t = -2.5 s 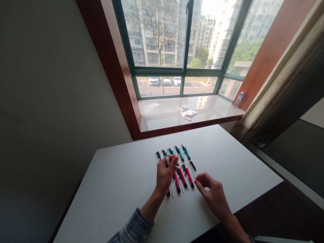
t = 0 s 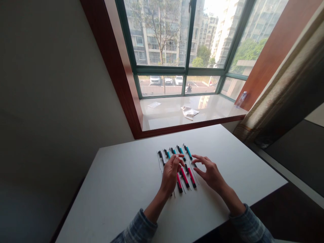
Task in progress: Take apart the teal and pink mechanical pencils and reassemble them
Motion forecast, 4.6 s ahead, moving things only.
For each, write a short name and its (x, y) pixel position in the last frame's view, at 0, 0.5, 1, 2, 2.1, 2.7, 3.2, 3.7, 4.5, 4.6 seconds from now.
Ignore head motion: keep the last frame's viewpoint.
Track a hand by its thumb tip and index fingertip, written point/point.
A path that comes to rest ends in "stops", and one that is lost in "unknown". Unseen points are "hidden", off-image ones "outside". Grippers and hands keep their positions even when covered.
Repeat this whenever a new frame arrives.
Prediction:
white pencil barrel with black end: hidden hidden (184, 166) (208, 167) (204, 172) (202, 178) stops
left hand: (179, 157)/(185, 157) (184, 159)/(190, 161) (189, 163)/(186, 156) (193, 168)/(192, 168) (193, 168)/(191, 168) (193, 167)/(191, 166) (194, 168)/(192, 168) (197, 171)/(196, 172) (177, 157)/(180, 156) (177, 157)/(180, 157)
right hand: (195, 168)/(192, 155) (189, 177)/(189, 174) (185, 174)/(186, 173) (210, 172)/(205, 165) (209, 179)/(200, 175) (206, 178)/(200, 175) (202, 177)/(199, 174) (196, 171)/(195, 168) (197, 172)/(194, 172) (198, 172)/(195, 172)

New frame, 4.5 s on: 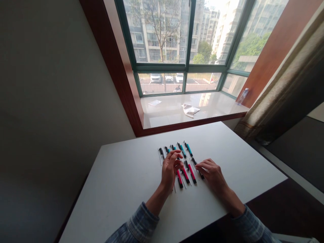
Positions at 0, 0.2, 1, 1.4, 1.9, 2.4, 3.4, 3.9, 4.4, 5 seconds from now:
black pencil grip section: (161, 151) (161, 151) (161, 151) (161, 151) (161, 151) (158, 152) (148, 149) stops
left hand: (178, 153)/(180, 152) (178, 153)/(180, 153) (136, 149)/(135, 163) (143, 149)/(140, 162) (144, 148)/(140, 160) (144, 148)/(140, 160) (148, 148)/(148, 149) stops
right hand: (198, 168)/(195, 168) (198, 168)/(195, 168) (173, 136)/(182, 145) (157, 146)/(153, 142) (159, 156)/(152, 147) (158, 157)/(153, 150) (147, 156)/(141, 144) (152, 146)/(151, 147) (149, 146)/(149, 147) (150, 145)/(153, 149)

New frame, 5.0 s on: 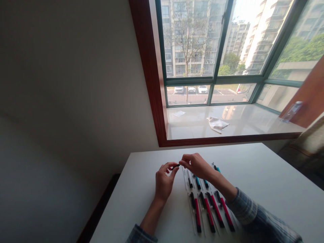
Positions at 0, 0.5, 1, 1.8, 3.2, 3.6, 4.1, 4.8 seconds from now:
black pencil grip section: (175, 167) (175, 168) (175, 168) (172, 162) (171, 161) (171, 161) (178, 166) (175, 164)
white pencil barrel with black end: (190, 182) (190, 182) (190, 182) (190, 182) (176, 173) (176, 174) (179, 175) (177, 173)
left hand: (178, 167)/(178, 165) (180, 168)/(179, 166) (180, 169)/(180, 167) (174, 164)/(172, 160) (175, 165)/(174, 162) (175, 166)/(175, 163) (181, 168)/(181, 165) (179, 167)/(178, 163)
right hand: (180, 162)/(182, 166) (179, 164)/(182, 167) (180, 162)/(185, 171) (183, 179)/(178, 162) (189, 178)/(189, 176) (188, 183)/(187, 184) (182, 161)/(182, 161) (184, 172)/(187, 173)

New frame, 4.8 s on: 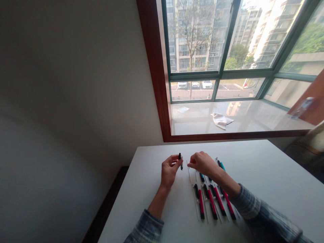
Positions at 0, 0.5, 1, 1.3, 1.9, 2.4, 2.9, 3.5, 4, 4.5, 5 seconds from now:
black pencil grip section: (180, 157) (171, 153) (171, 153) (171, 153) (175, 155) (183, 158) (179, 155) (178, 156) (178, 156) (178, 157) (180, 160)
white pencil barrel with black end: (181, 165) (174, 162) (174, 162) (174, 162) (176, 163) (183, 167) (182, 163) (180, 165) (180, 164) (178, 165) (176, 166)
thin white lead tube: (189, 171) (180, 174) (183, 170) (182, 168) (185, 148) (184, 154) (180, 152) (180, 151) (180, 151) (180, 152) (184, 155)
left hand: (183, 160)/(182, 156) (175, 156)/(173, 153) (174, 155)/(172, 153) (175, 156)/(172, 153) (178, 157)/(177, 155) (185, 161)/(185, 158) (184, 159)/(182, 156) (182, 159)/(180, 156) (182, 158)/(180, 156) (181, 159)/(180, 156) (182, 161)/(182, 159)
right hand: (188, 164)/(191, 166) (190, 173)/(189, 175) (191, 161)/(189, 160) (184, 172)/(186, 173) (188, 153)/(186, 151) (185, 156)/(184, 152) (190, 165)/(188, 167) (195, 162)/(194, 162) (192, 163)/(189, 163) (188, 158)/(187, 158) (189, 151)/(188, 149)

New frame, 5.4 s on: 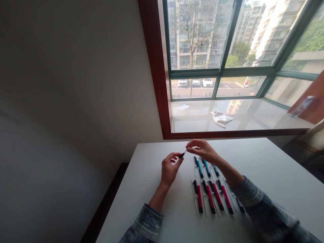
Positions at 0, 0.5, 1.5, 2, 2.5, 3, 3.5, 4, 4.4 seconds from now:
black pencil grip section: (181, 155) (183, 153) (192, 146) (192, 147) (187, 152) (188, 153) stops
white pencil barrel with black end: (177, 161) (183, 163) (174, 159) (174, 159) (177, 160) stops
right hand: (187, 150)/(187, 149) (183, 155)/(183, 154) (192, 147)/(189, 144) (192, 148)/(189, 146) (188, 154)/(187, 152) (187, 155)/(188, 152) (188, 155)/(190, 154) stops

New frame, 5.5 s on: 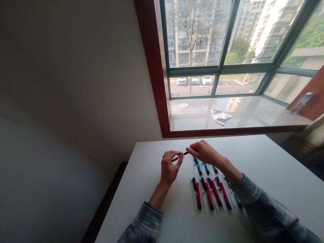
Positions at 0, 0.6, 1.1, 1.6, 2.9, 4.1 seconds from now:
black pencil grip section: (186, 153) (184, 152) (175, 160) (173, 164) (171, 174) hidden
white pencil barrel with black end: (176, 159) (174, 157) (172, 152) (173, 154) (171, 158) hidden
black pencil grip section: (195, 159) (195, 159) (195, 159) (195, 159) (194, 153) (181, 157)
left hand: (182, 156)/(184, 154) (180, 155)/(182, 154) (162, 150)/(165, 144) (172, 154)/(172, 153) (177, 155)/(178, 153) (183, 158)/(184, 155)
right hand: (186, 150)/(194, 157) (188, 153)/(185, 152) (178, 165)/(174, 164) (173, 174)/(173, 175) (193, 160)/(187, 147) (186, 152)/(185, 151)

